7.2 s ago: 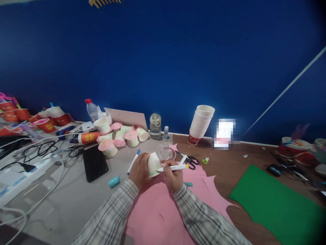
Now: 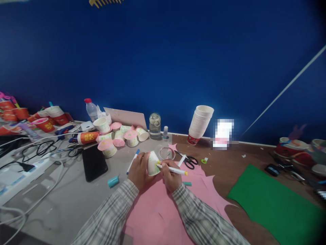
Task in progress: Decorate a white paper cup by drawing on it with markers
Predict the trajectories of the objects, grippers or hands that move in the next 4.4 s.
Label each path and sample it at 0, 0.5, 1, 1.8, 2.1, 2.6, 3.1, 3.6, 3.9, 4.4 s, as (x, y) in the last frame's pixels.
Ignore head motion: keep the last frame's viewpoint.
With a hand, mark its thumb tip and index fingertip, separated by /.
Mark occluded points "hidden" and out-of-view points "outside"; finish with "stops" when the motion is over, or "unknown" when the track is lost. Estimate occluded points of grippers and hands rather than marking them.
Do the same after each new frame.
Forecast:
yellow marker with white barrel: (173, 170) (172, 171) (172, 171) (173, 169) (174, 170) (173, 170) (174, 169) (173, 169) (177, 165) (177, 163)

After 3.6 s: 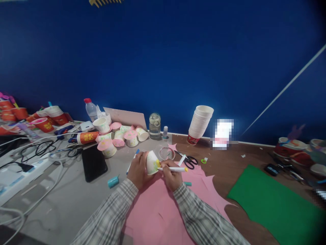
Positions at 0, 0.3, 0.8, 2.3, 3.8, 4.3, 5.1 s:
yellow marker with white barrel: (173, 169) (177, 165) (177, 163) (167, 167) (172, 168) (169, 177) (162, 194)
yellow marker cap: hidden hidden hidden hidden hidden (144, 164) (136, 156)
left hand: (157, 171)/(149, 152) (157, 171)/(149, 151) (155, 169)/(145, 150) (158, 173)/(148, 152) (158, 178)/(151, 154) (150, 173)/(147, 154) (137, 154)/(137, 150)
right hand: (163, 165)/(161, 169) (170, 159)/(166, 160) (172, 157)/(169, 151) (157, 165)/(159, 155) (165, 162)/(166, 153) unknown

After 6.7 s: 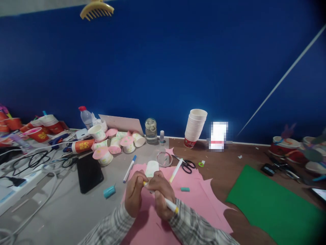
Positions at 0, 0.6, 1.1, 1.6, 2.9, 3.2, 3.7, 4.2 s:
white paper cup with drawings: (152, 170) (152, 170) (152, 174) (151, 175) (139, 173) stops
yellow marker with white barrel: (165, 201) (171, 159) (166, 162) stops
green marker with white barrel: (176, 170) hidden hidden (175, 173) (155, 164) (160, 167) (162, 171) (167, 171)
yellow marker cap: (145, 184) (172, 147) (169, 153) stops
pale green marker cap: (172, 179) hidden hidden (172, 178) (149, 176) (150, 172) (150, 176) (152, 178)
left hand: (140, 177)/(146, 183) (144, 174)/(139, 154) (150, 179)/(144, 156) (152, 183)/(145, 156) (153, 177)/(153, 168) (148, 176)/(153, 170) (151, 179)/(152, 175) (151, 183)/(152, 185)
right hand: (160, 190)/(146, 188) (166, 162)/(167, 150) (166, 167)/(164, 155) (174, 169)/(175, 164) (158, 167)/(154, 161) (155, 171)/(154, 165) (153, 171)/(151, 175) (152, 173)/(152, 179)

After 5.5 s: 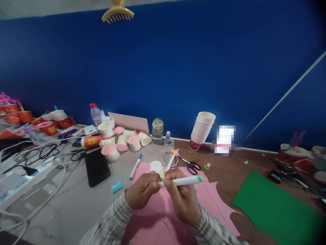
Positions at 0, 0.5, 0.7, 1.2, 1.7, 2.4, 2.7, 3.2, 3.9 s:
green marker with white barrel: (181, 182) (181, 172) (182, 173) (184, 167) (186, 162) (174, 169) (172, 171) (183, 177) (176, 178)
pale green marker cap: (161, 184) (162, 178) (163, 180) (144, 170) (131, 162) hidden hidden hidden hidden
left hand: (157, 183)/(157, 194) (162, 183)/(160, 183) (162, 184)/(161, 190) (150, 184)/(143, 195) (135, 162)/(135, 160) (151, 176)/(147, 155) (161, 180)/(153, 154) (160, 174)/(154, 158) (159, 174)/(152, 157)
right hand: (166, 179)/(164, 185) (170, 169)/(166, 179) (171, 171)/(167, 179) unknown

